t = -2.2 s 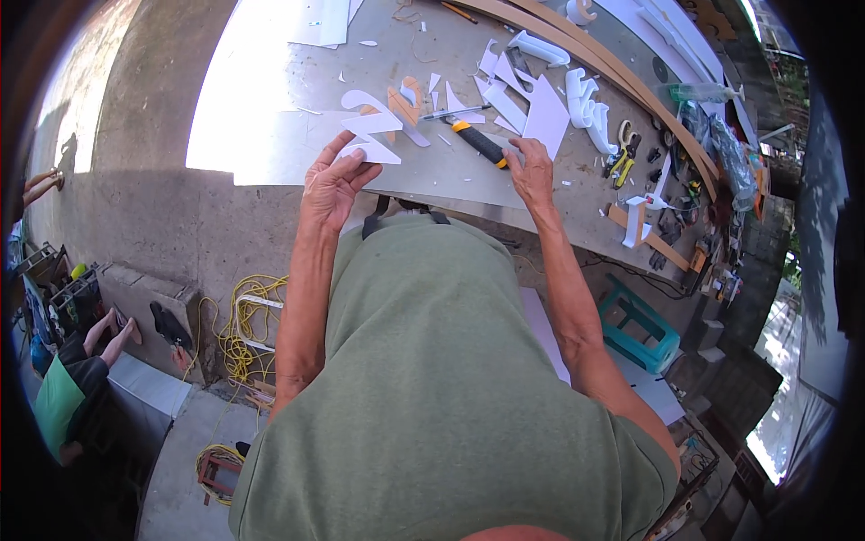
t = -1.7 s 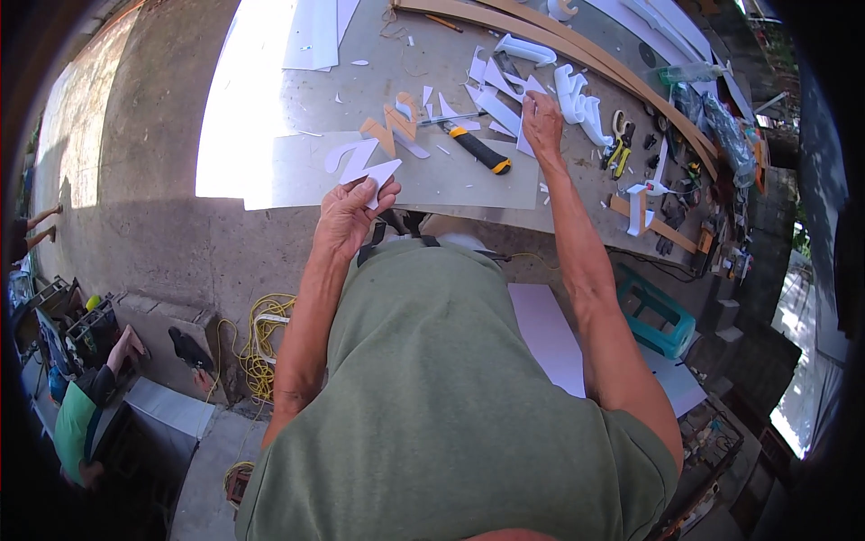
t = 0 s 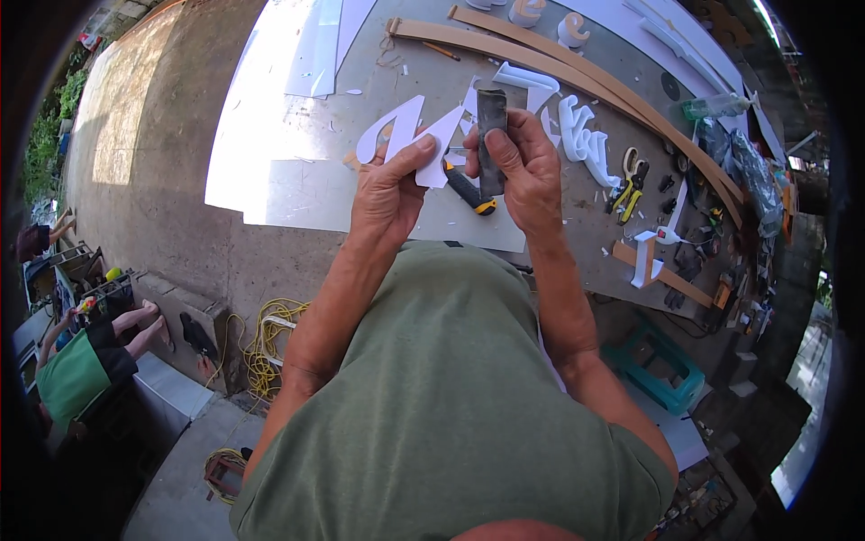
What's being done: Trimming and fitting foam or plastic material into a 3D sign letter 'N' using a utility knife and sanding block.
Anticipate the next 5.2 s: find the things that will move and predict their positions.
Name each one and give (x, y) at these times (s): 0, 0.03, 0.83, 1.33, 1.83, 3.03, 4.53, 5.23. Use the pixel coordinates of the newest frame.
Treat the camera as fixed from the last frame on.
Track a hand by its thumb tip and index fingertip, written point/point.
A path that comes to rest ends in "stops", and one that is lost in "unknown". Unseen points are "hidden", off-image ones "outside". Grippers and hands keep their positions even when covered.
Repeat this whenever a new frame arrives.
white foam letter N: (409, 135) (409, 136) (421, 153) (421, 155) (429, 155) (426, 154) (425, 165) (424, 170)
dark folded sandpaper strip: (492, 139) (490, 144) (467, 183) (460, 184) (457, 187) (446, 193) (481, 202) (464, 211)
left hand: (422, 144)/(415, 125) (423, 145)/(415, 125) (431, 159)/(430, 143) (429, 185)/(434, 174) (434, 185)/(440, 172) (426, 196)/(436, 176) (417, 194)/(437, 178) (418, 196)/(431, 181)
right hand: (501, 129)/(488, 114) (496, 134)/(485, 120) (465, 180)/(463, 175) (462, 184)/(460, 187) (460, 194)/(462, 195) (448, 204)/(459, 211) (468, 211)/(481, 202) (452, 218)/(469, 210)

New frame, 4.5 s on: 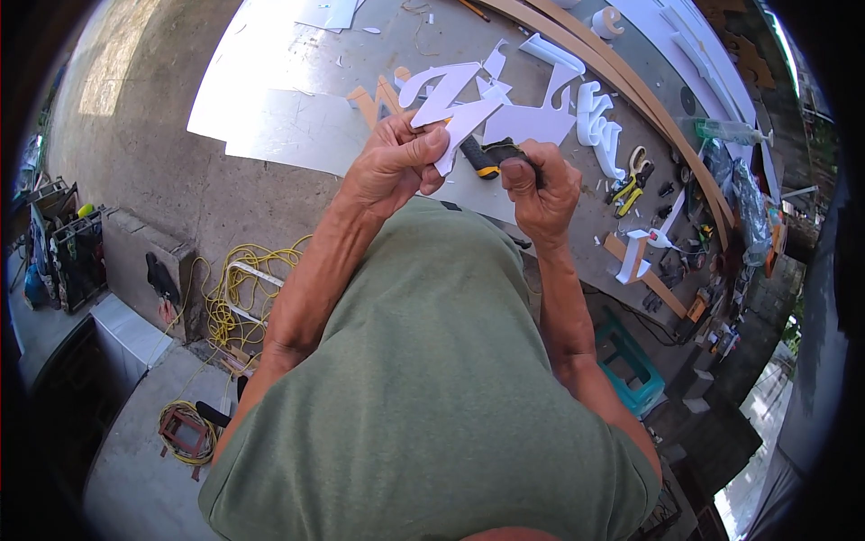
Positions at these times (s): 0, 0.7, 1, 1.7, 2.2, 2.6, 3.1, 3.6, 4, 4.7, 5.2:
white foam letter N: (453, 105) (448, 111) (457, 113) (437, 94) (430, 93) (411, 90) (439, 127) (445, 110) (447, 114) (460, 127) (461, 128)
dark folded sandpaper strip: (508, 156) (486, 162) (467, 159) (499, 134) (455, 137) (514, 145) (488, 170) (481, 182) (480, 182) (479, 173) (482, 185)
left hand: (440, 133)/(460, 123) (438, 136)/(452, 126) (444, 144)/(458, 127) (449, 143)/(455, 123) (435, 128)/(440, 118) (446, 131)/(439, 112) (454, 147)/(452, 119) (460, 140)/(450, 104) (461, 145)/(449, 110) (471, 155)/(464, 123) (469, 159)/(454, 114)
right hand: (489, 163)/(503, 157) (468, 169)/(487, 164) (452, 174)/(475, 169) (489, 144)/(503, 120) (464, 158)/(462, 127) (528, 122)/(510, 124) (486, 124)/(479, 138) (493, 124)/(486, 140) (488, 124)/(487, 141) (487, 115)/(484, 132) (486, 124)/(483, 136)

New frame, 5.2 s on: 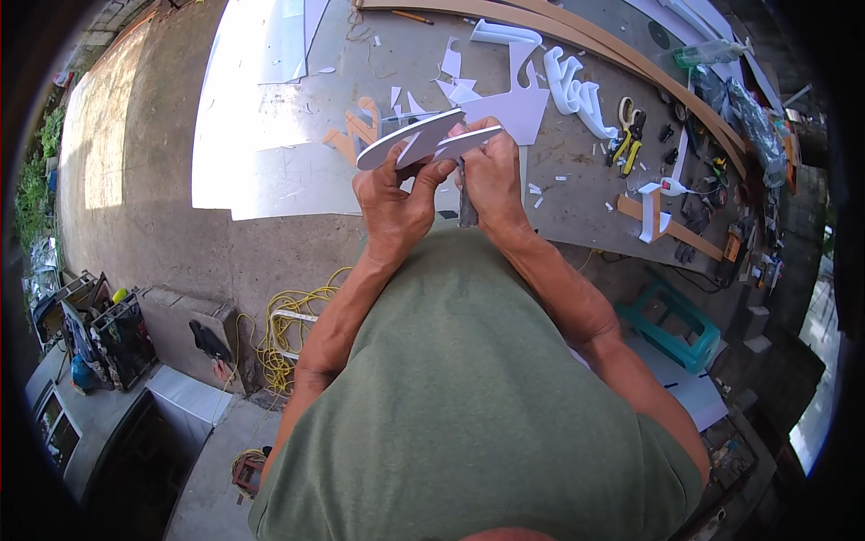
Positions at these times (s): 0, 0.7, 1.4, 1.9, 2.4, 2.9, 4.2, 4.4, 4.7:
white foam letter N: (426, 139) (402, 112) (409, 126) (414, 128) (399, 136) (385, 141) (398, 94) stops
dark folded sandpaper strip: (466, 187) (480, 141) (445, 143) (488, 85) (478, 97) (459, 178) (459, 117) (463, 116) (464, 126)
left hand: (444, 167)/(414, 129) (418, 147)/(419, 139) (422, 158)/(430, 149) (451, 165)/(442, 146) (405, 161)/(402, 111) (412, 156)/(402, 142) (442, 107)/(431, 98) (448, 107)/(437, 99) (447, 109)/(437, 103)
right hand: (451, 127)/(454, 139) (478, 138)/(474, 115) (447, 145)/(463, 135) (483, 93)/(461, 94) (450, 117)/(448, 126) (441, 145)/(428, 164) (464, 134)/(459, 95) (470, 136)/(465, 95) (471, 140)/(465, 99)

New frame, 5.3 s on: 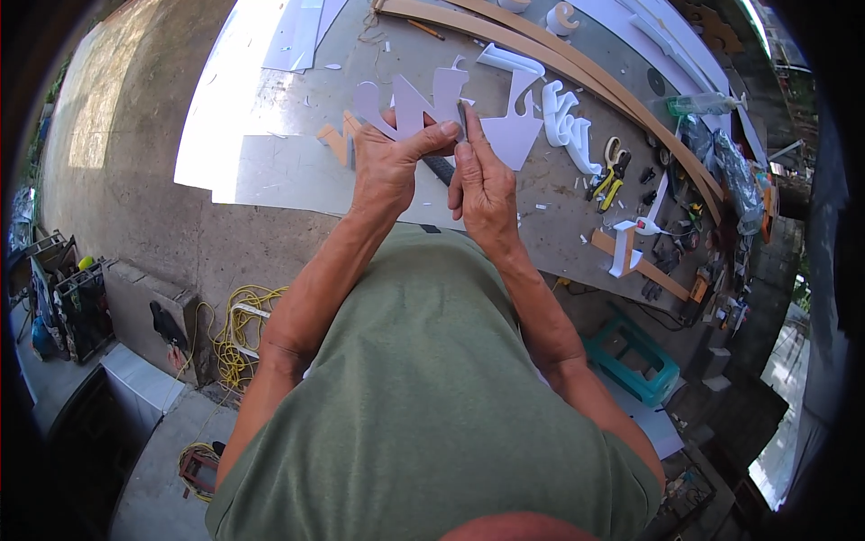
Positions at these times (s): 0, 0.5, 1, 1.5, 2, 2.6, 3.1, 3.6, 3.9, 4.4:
white foam letter N: (411, 105) (401, 107) (406, 111) (377, 104) (390, 113) (385, 116) (373, 110) (383, 103) (381, 95) (364, 91)
dark folded sandpaper strip: (462, 130) (453, 136) (456, 122) (437, 118) (440, 108) (434, 110) (443, 138) (433, 134) (437, 127) (460, 118)
left hand: (447, 123)/(437, 117) (438, 127)/(427, 119) (440, 133)/(430, 116) (403, 104)/(403, 98) (421, 117)/(409, 107) (416, 121)/(407, 110) (405, 117)/(397, 106) (418, 110)/(406, 102) (417, 99)/(407, 94) (387, 86)/(383, 85)
right hand: (461, 148)/(465, 109) (453, 155)/(454, 121) (451, 141)/(455, 104) (438, 142)/(440, 105) (436, 137)/(439, 104) (434, 134)/(436, 104) (445, 158)/(449, 118) (432, 149)/(442, 109) (434, 141)/(448, 98) (450, 142)/(464, 102)

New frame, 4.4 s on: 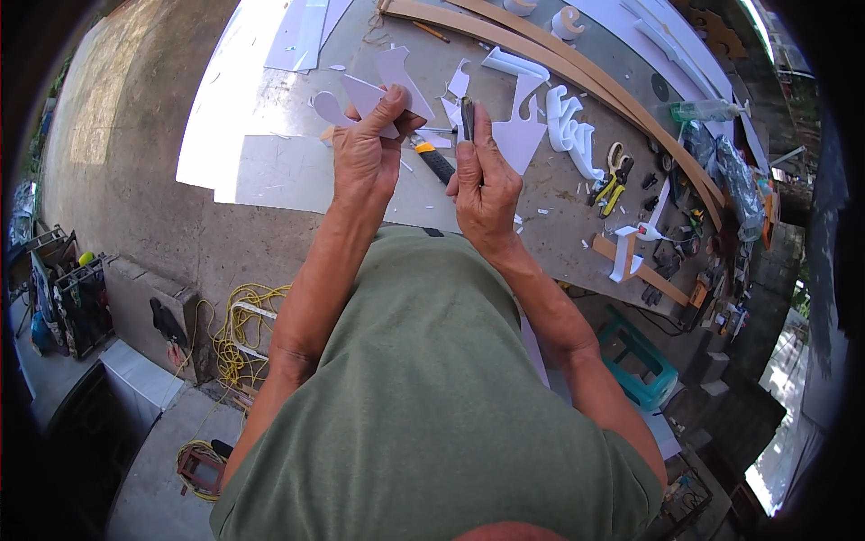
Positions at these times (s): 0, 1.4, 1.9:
white foam letter N: (372, 95) (421, 119) (414, 120)
dark folded sandpaper strip: (468, 124) (457, 156) (457, 156)
left hand: (395, 91)/(391, 89) (395, 139)/(415, 89) (397, 134)/(402, 130)
right hand: (457, 149)/(471, 108) (453, 154)/(439, 158) (465, 169)/(452, 151)

